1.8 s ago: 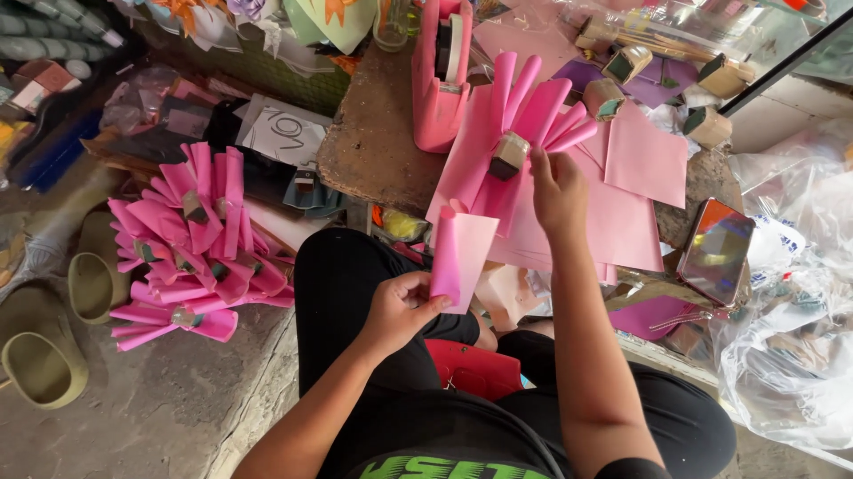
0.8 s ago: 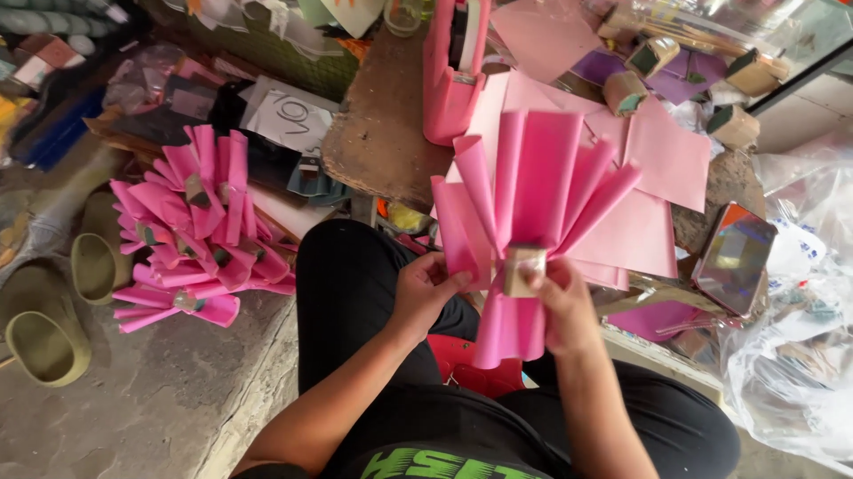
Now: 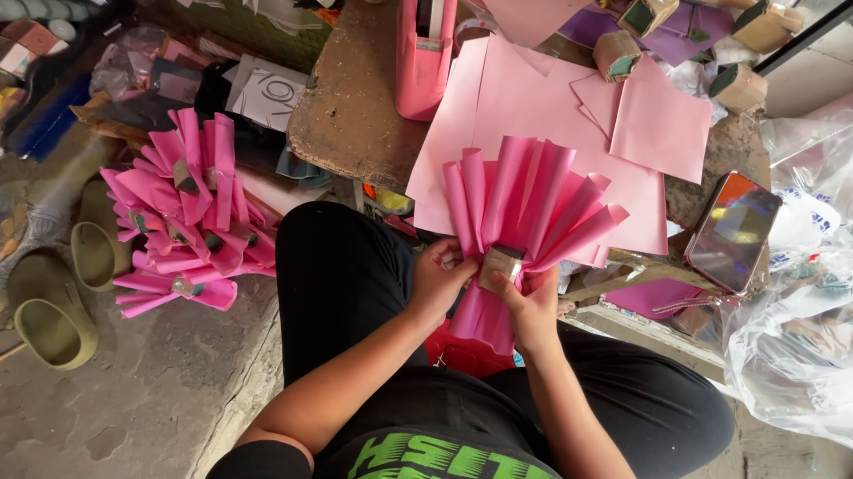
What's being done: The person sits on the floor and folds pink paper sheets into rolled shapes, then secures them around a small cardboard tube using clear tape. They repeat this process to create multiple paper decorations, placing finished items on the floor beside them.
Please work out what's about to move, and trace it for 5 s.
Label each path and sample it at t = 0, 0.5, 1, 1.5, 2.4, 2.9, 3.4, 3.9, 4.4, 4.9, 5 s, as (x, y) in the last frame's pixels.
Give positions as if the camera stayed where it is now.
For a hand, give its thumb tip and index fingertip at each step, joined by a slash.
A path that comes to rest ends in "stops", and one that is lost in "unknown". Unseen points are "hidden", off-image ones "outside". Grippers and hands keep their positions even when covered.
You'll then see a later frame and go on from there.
pink paper bouquet wrap with cardboard tube: (510, 247) (509, 245) (509, 245) (510, 249) (503, 212) (508, 174) (467, 147) (526, 123) (534, 151) (566, 156) (567, 159)
small rolled pink paper: (461, 208) (460, 209) (463, 213) (465, 225) (430, 185) (470, 122) hidden hidden hidden hidden hidden
left hand: (478, 258)/(478, 245) (475, 262)/(467, 251) (478, 266)/(478, 255) (491, 268)/(481, 259) (451, 263)/(447, 244) (466, 239)/(449, 204) (428, 176)/(423, 143) (452, 171)/(449, 149) (488, 192)/(477, 162) (513, 208)/(497, 178) (512, 208)/(498, 179)
right hand: (487, 272)/(522, 240) (489, 272)/(531, 240) (488, 274)/(531, 243) (484, 287)/(519, 251) (466, 260)/(502, 219) (475, 216)/(492, 184) (425, 237)/(419, 213) (441, 10)/(454, 25) (539, 255)/(528, 279) (555, 247)/(543, 262) (572, 241)/(560, 256)

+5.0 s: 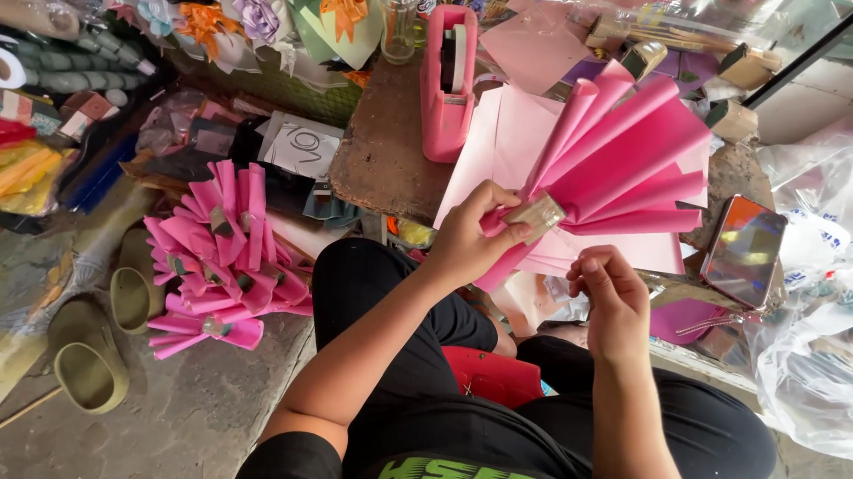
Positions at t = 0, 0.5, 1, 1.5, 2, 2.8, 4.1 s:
pink paper bouquet wrap with cardboard tube: (578, 186) (588, 194) (585, 196) (571, 186) (541, 212) (543, 190) (598, 221)
left hand: (532, 232)/(517, 207) (539, 234)/(526, 208) (536, 234)/(524, 208) (499, 225)/(501, 203) (470, 244)/(474, 212) (488, 230)/(481, 197) (535, 252)/(533, 232)
right hand: (588, 260)/(578, 275) (585, 252)/(573, 262) (574, 249)/(566, 254) (538, 217)/(555, 210) (480, 131)/(488, 133) (454, 115)/(458, 118) (553, 280)/(560, 276)

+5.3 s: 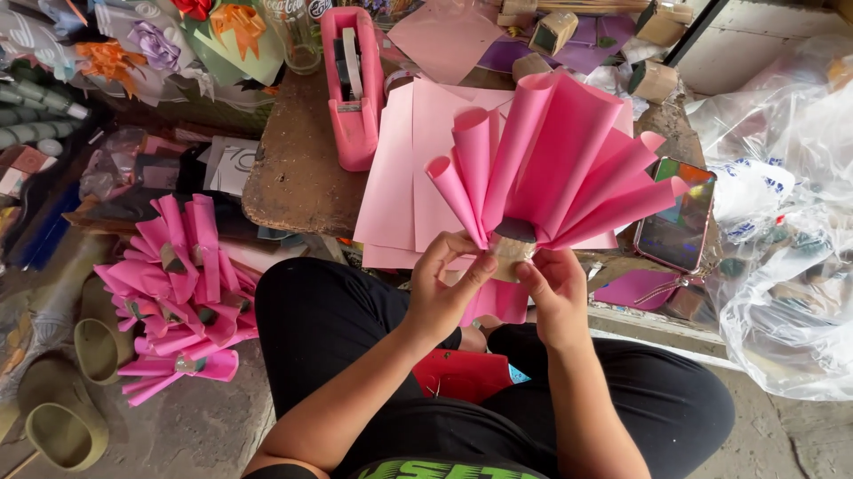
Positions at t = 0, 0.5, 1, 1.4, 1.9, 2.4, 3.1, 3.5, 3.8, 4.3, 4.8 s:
pink paper bouquet wrap with cardboard tube: (530, 206) (526, 201) (539, 226) (485, 204) (528, 224) (496, 207) (449, 228) (405, 232) (354, 168) (320, 177) (317, 182)
left hand: (494, 262)/(478, 255) (492, 264)/(469, 245) (492, 279)/(483, 269) (448, 251)/(434, 240) (484, 278)/(476, 274) (483, 276)/(463, 263) (435, 264)/(440, 268) (326, 264)/(310, 221) (175, 225)/(146, 200) (213, 228)/(192, 240) (203, 236)/(195, 248)
right hand: (522, 267)/(527, 245) (527, 264)/(546, 287) (507, 269)/(506, 267) (514, 290)/(504, 294) (502, 278)/(493, 278) (496, 275)/(538, 272) (435, 293)/(458, 248) (404, 290)/(424, 251) (364, 222)/(379, 192) (351, 234)/(368, 199) (359, 235)/(395, 163)

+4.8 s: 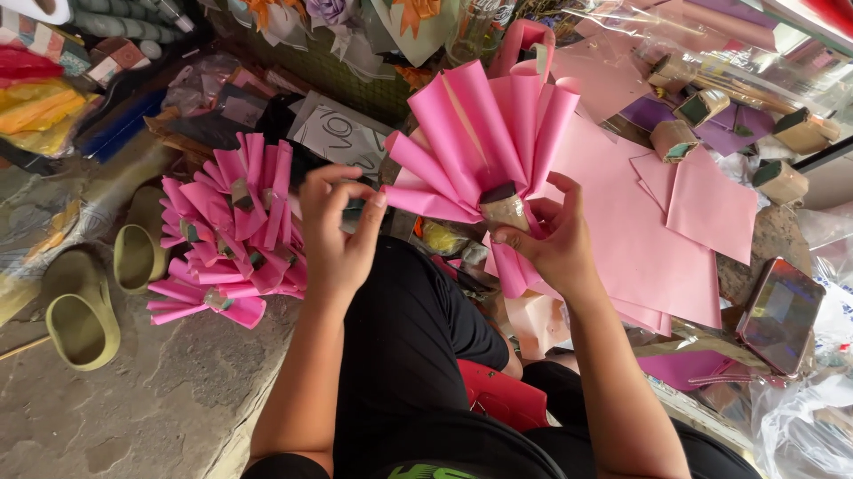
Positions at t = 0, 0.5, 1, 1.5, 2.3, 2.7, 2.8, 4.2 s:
pink paper bouquet wrap with cardboard tube: (490, 176) (482, 181) (442, 142) (441, 156) (448, 180) (441, 192) (439, 194) (431, 204)
strip of clear tape: hidden hidden hidden hidden (451, 268) (441, 277) (441, 278) (452, 286)
left hand: (383, 193)/(368, 202) (382, 195)/(370, 206) (543, 171)/(539, 171) (542, 94)/(533, 81) (439, 285)/(436, 295) (432, 292)/(422, 300) (432, 293)/(422, 301) (445, 311)/(439, 316)
right hand: (497, 236)/(547, 179) (487, 242)/(539, 187) (472, 218)/(510, 193) (430, 219)/(457, 186) (468, 237)/(507, 219) (461, 248)/(502, 227) (461, 251)/(502, 229) (465, 256)/(503, 233)

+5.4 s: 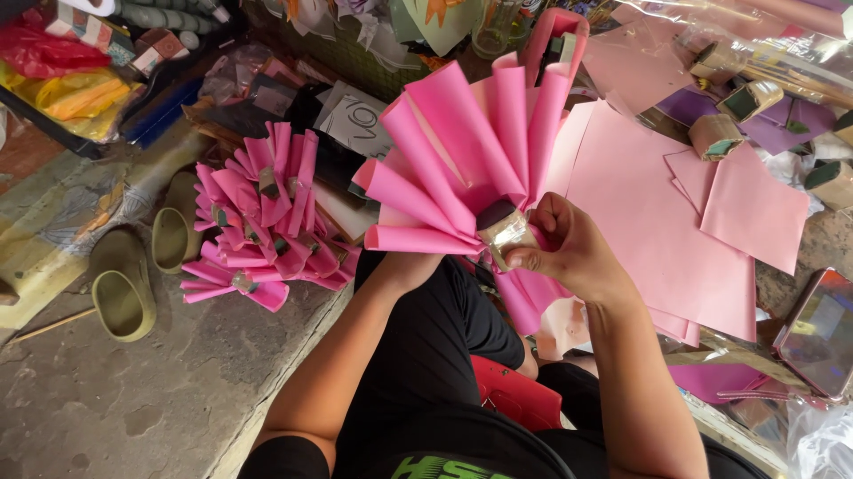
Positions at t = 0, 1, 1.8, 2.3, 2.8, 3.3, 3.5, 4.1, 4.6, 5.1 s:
pink paper bouquet wrap with cardboard tube: (485, 193) (647, 170) (745, 261) (689, 264) (659, 270) (627, 272) (618, 265) (641, 290) (654, 309) (675, 323)
left hand: (490, 231)/(489, 227) (555, 182)/(558, 185) (641, 313)/(634, 308) (626, 303)/(604, 305) (651, 459)/(647, 447) (589, 314)/(554, 287) (573, 304)/(548, 268) (578, 303)/(583, 258) (588, 315)/(589, 308) (592, 325)/(584, 329)
right hand: (501, 259)/(548, 229) (655, 241)/(617, 240) (665, 306)/(683, 277) (619, 296)/(674, 315) (599, 315)/(634, 316) (564, 317)/(612, 316) (564, 313)/(616, 317) (642, 332)/(575, 312) (653, 337)/(587, 321) (654, 373)/(589, 288)

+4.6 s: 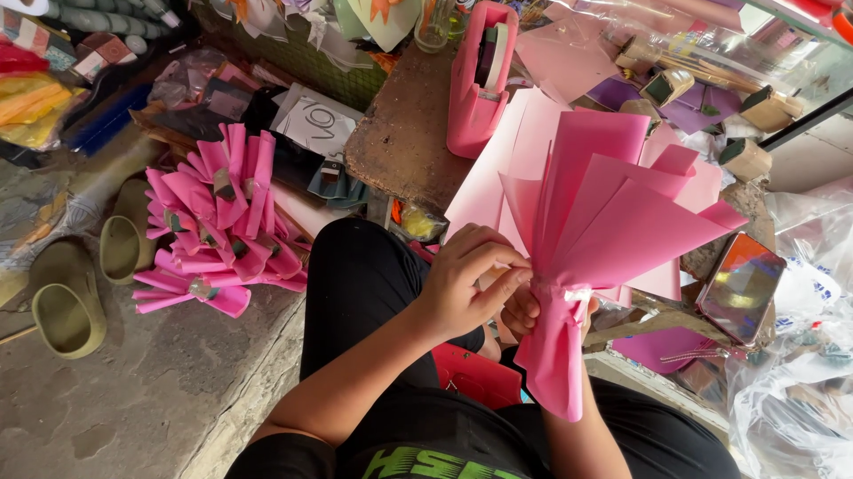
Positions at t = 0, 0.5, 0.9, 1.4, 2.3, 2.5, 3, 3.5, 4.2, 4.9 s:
pink paper bouquet wrap with cardboard tube: (580, 253) (596, 263) (603, 267) (497, 249) (166, 195) (170, 166) (231, 204) hidden hidden hidden
large light pink paper sheet: (540, 140) (540, 140) (540, 140) (540, 140) (540, 140) (540, 140) (540, 140) (697, 182) (719, 145) (698, 110)
left hand: (528, 270)/(529, 264) (532, 280)/(527, 286) (540, 287)/(509, 243) (482, 302)/(481, 302) (193, 201)/(206, 218) (151, 155)/(98, 197) (379, 222)/(347, 196) (516, 262)/(521, 238) (513, 257)/(511, 223) (498, 207)/(491, 183)
right hand: (599, 301)/(539, 290) (599, 332)/(538, 258) (558, 338)/(542, 267) (492, 312)/(530, 290) (470, 314)/(466, 294) (469, 313)/(466, 295) (523, 318)/(533, 297) (585, 264)/(587, 258) (601, 262)/(595, 255) (625, 280)/(616, 238)

